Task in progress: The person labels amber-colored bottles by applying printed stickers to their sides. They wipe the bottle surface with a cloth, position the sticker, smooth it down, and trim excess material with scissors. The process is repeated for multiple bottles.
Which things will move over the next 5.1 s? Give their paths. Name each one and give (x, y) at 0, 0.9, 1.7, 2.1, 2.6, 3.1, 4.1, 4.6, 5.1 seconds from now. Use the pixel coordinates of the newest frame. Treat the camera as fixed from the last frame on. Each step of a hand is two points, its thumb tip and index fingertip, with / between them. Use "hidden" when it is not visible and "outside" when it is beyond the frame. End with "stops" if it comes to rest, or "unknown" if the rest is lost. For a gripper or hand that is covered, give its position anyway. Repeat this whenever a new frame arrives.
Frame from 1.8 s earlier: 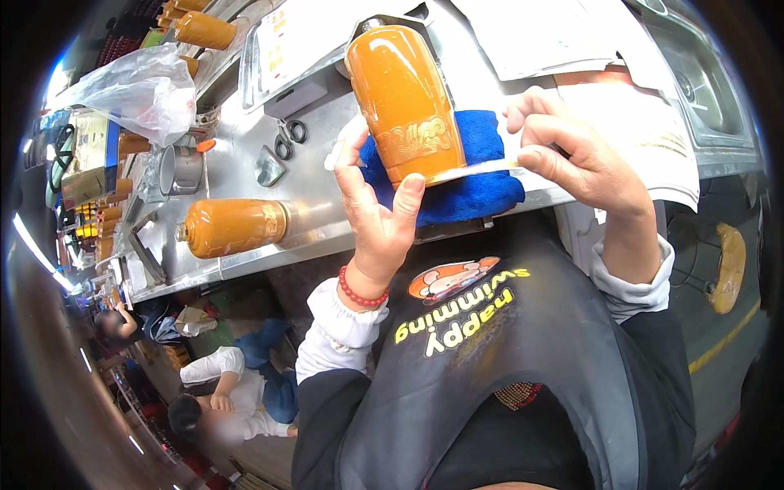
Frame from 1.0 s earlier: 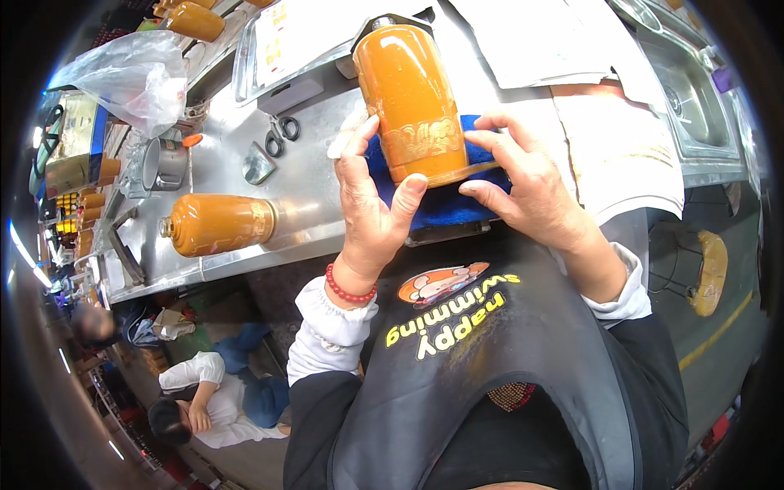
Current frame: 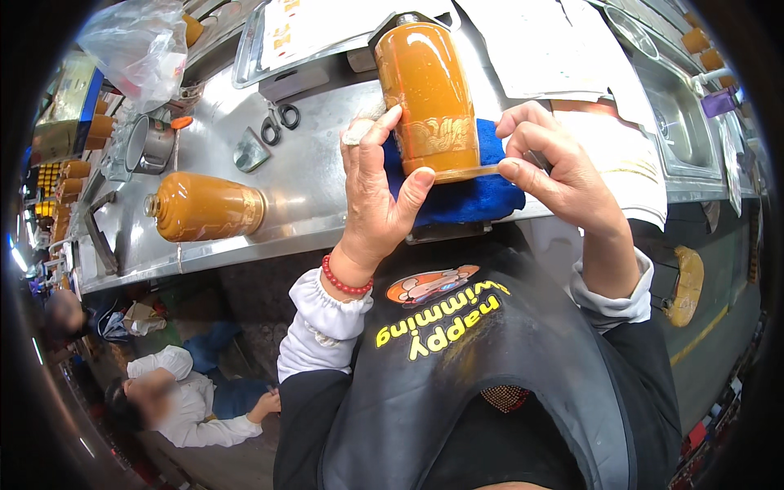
thin gold decal strip: (461, 174) (472, 172) (463, 176) (449, 177) (456, 175) (459, 174) (446, 176) (437, 178) (438, 171)
dark green scraper: (537, 159) (524, 162) (526, 168) (524, 167) (533, 170) (523, 167) (511, 162) hidden hidden
left hand: (439, 172)/(399, 113) (427, 201)/(457, 192) (424, 209)/(444, 202) (430, 192)/(430, 156) (412, 202)/(425, 197) (444, 178)/(452, 156) (436, 183)/(420, 136) (430, 181)/(386, 121) (427, 178)/(384, 119)
right hand: (499, 172)/(519, 170) (495, 167)/(508, 170) (494, 174)/(511, 175) (491, 174)/(510, 174) (500, 178)/(515, 177) (489, 172)/(508, 172) (482, 167)/(498, 166) (476, 183)/(480, 123) (483, 221)/(484, 177)

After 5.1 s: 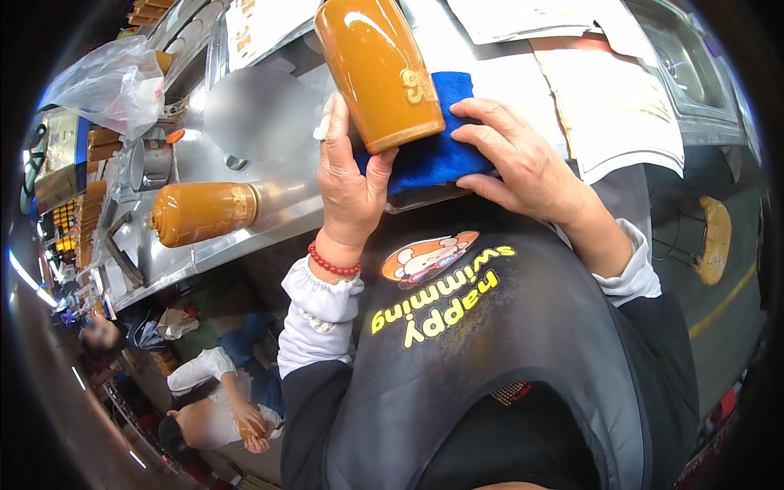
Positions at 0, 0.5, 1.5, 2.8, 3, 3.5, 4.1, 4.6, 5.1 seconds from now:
amber ceramic bottle: (377, 67) (378, 67) (374, 69) (396, 35) (388, 32) (393, 47) (453, 9) (440, 42) (383, 66)
thin gold decal strip: (407, 136) (415, 138) (421, 138) hidden hidden hidden hidden hidden (426, 140)
left hand: (397, 145)/(339, 95) (380, 176)/(384, 159) (407, 136)/(345, 70) (458, 101)/(373, 47) (471, 86)/(366, 49) (394, 149)/(309, 128) (355, 180)/(303, 163) (401, 180)/(352, 139) (387, 178)/(397, 162)
right hand: (470, 182)/(459, 134) (472, 150)/(461, 103) (446, 141)/(430, 83) (484, 105)/(471, 62) (482, 87)/(473, 44) (496, 64)/(497, 16) (503, 62)/(513, 19) (504, 111)/(498, 72) (451, 141)/(451, 87)

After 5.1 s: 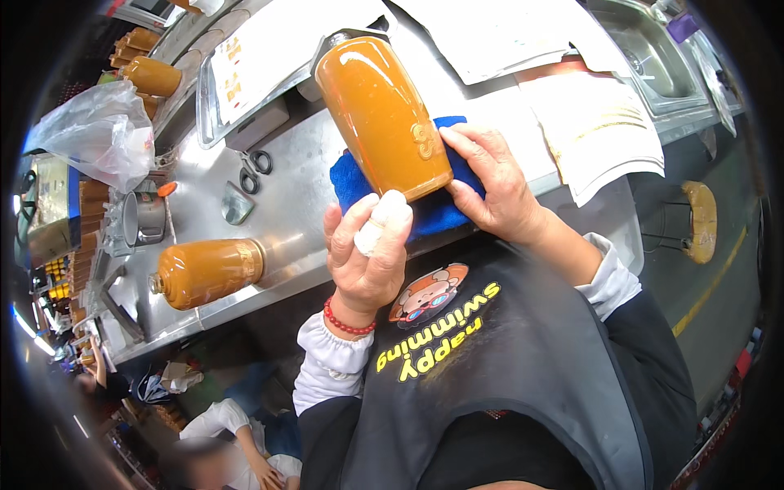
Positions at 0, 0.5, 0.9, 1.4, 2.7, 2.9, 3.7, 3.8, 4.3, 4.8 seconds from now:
amber ceramic bottle: (382, 116) (372, 119) (373, 120) (372, 121) (386, 114) (386, 114) (375, 120) (375, 119) (372, 126) (373, 132)
thin gold decal strip: (430, 186) (427, 192) (421, 192) (419, 192) (431, 184) (429, 185) (418, 193) (422, 191) (413, 199) (411, 215)
dark green scraper: hidden hidden hidden hidden hidden hidden (455, 183) (459, 182) (466, 140) hidden
white cover sheet: (595, 37) (595, 37) (595, 37) (595, 37) (595, 37) (595, 37) (595, 37) (595, 37) (595, 37) (549, 7)
left hand: (396, 227)/(407, 212) (418, 192)/(412, 149) (398, 193)/(332, 140) (394, 195)/(333, 147) (401, 229)/(404, 202) (416, 222)/(428, 192) (394, 230)/(409, 218) (400, 229)/(414, 215) (409, 201)/(342, 152) (408, 206)/(339, 153)
right hand: (451, 183)/(448, 132) (443, 188)/(439, 134) (439, 192)/(430, 132) (439, 191)/(429, 132) (450, 176)/(438, 128) (450, 179)/(437, 130) (453, 171)/(452, 153) (456, 167)/(456, 154) (462, 136)/(450, 112) (584, 25)/(578, 23)

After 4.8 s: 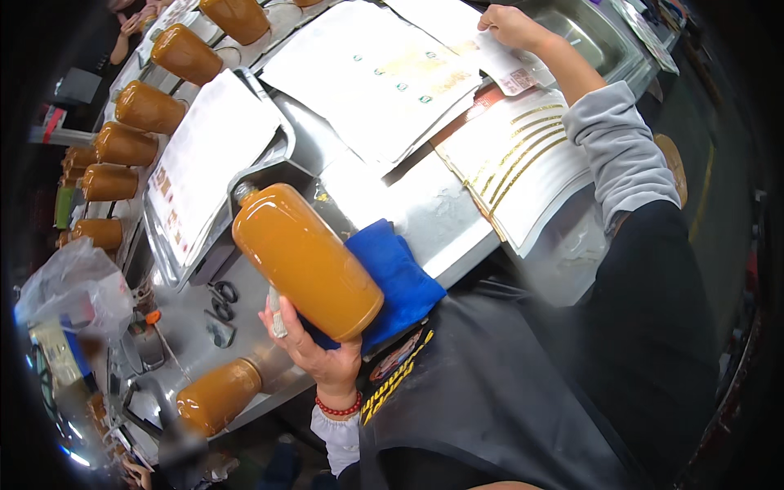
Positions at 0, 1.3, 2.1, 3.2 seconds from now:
gold lettered sticker: hidden hidden (475, 222) (471, 242)
white cover sheet: (451, 24) (465, 28) (503, 44) (490, 46)
left hand: (359, 315)/(283, 294) (402, 347)/(350, 315) (466, 218)/(477, 215) (464, 239)/(469, 242)
right hand: (492, 31)/(485, 30) (551, 83)/(549, 79) (538, 100)/(529, 81) (379, 73)/(361, 68)

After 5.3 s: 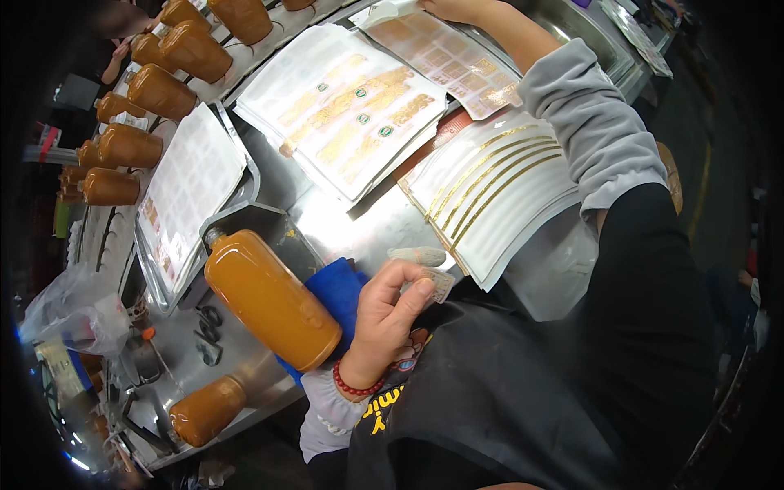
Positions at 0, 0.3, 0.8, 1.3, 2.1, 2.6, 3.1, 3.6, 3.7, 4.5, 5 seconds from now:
amber ceramic bottle: (271, 298) (271, 298) (271, 298) (271, 298) (265, 293) (294, 268) (289, 276) stops
thin gold decal strip: (323, 352) (323, 352) (323, 352) (323, 352) (338, 336) (344, 328) (333, 339) (330, 346) stops
dark green scraper: hidden hidden (620, 146) (604, 239) (502, 183) (333, 126) hidden hidden hidden hidden hidden
gold lettered sticker: (435, 284) (433, 279) (414, 279) (438, 253) (359, 205) (300, 171) (262, 288) stops
white cover sheet: (390, 11) outside (589, 88) hidden hidden hidden hidden hidden hidden hidden hidden
left hand: (426, 284)/(429, 286) (424, 276)/(430, 275) (406, 274)/(412, 273) (429, 264)/(430, 257) (352, 368)/(340, 361) (332, 332)/(260, 313) (291, 359)/(242, 305) (245, 295)/(224, 256) (248, 289)/(223, 255) (255, 294)/(227, 260) (258, 298)/(228, 262)
right hand: (421, 13)/(428, 16) outside (629, 112)/(617, 106) (602, 219)/(583, 202) (409, 39)/(417, 33) (302, 161)/(315, 148) (250, 268)/(256, 254) (285, 281)/(241, 274) (285, 284)/(241, 272) (287, 303)/(249, 280) (290, 303)/(253, 277)

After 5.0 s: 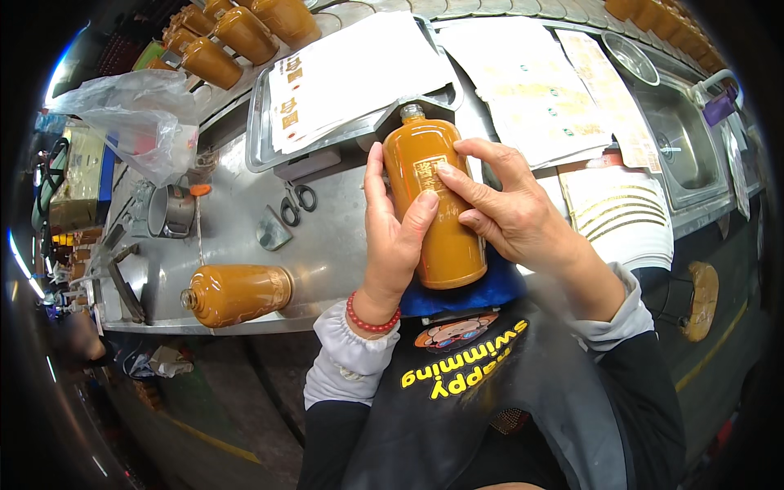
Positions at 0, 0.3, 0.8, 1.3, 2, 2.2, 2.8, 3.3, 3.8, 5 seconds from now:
dark green scraper: hidden hidden hidden hidden hidden hidden (422, 141) (451, 266) (511, 153) (490, 255)
left hand: (428, 192)/(387, 149) (427, 194)/(386, 148) (429, 195)/(387, 149) (420, 183)/(388, 144) (431, 209)/(386, 153) (428, 211)/(385, 154) (424, 200)/(384, 152) (423, 253)/(389, 165) (472, 271)/(475, 201) (448, 280)/(394, 222)
right hand: (462, 213)/(445, 168) (462, 214)/(448, 169) (464, 214)/(446, 169) (460, 220)/(442, 177) (462, 215)/(444, 174) (463, 215)/(443, 174) (428, 148)/(425, 123) (471, 274)/(468, 262) (501, 154)/(505, 147) (492, 270)/(486, 257)

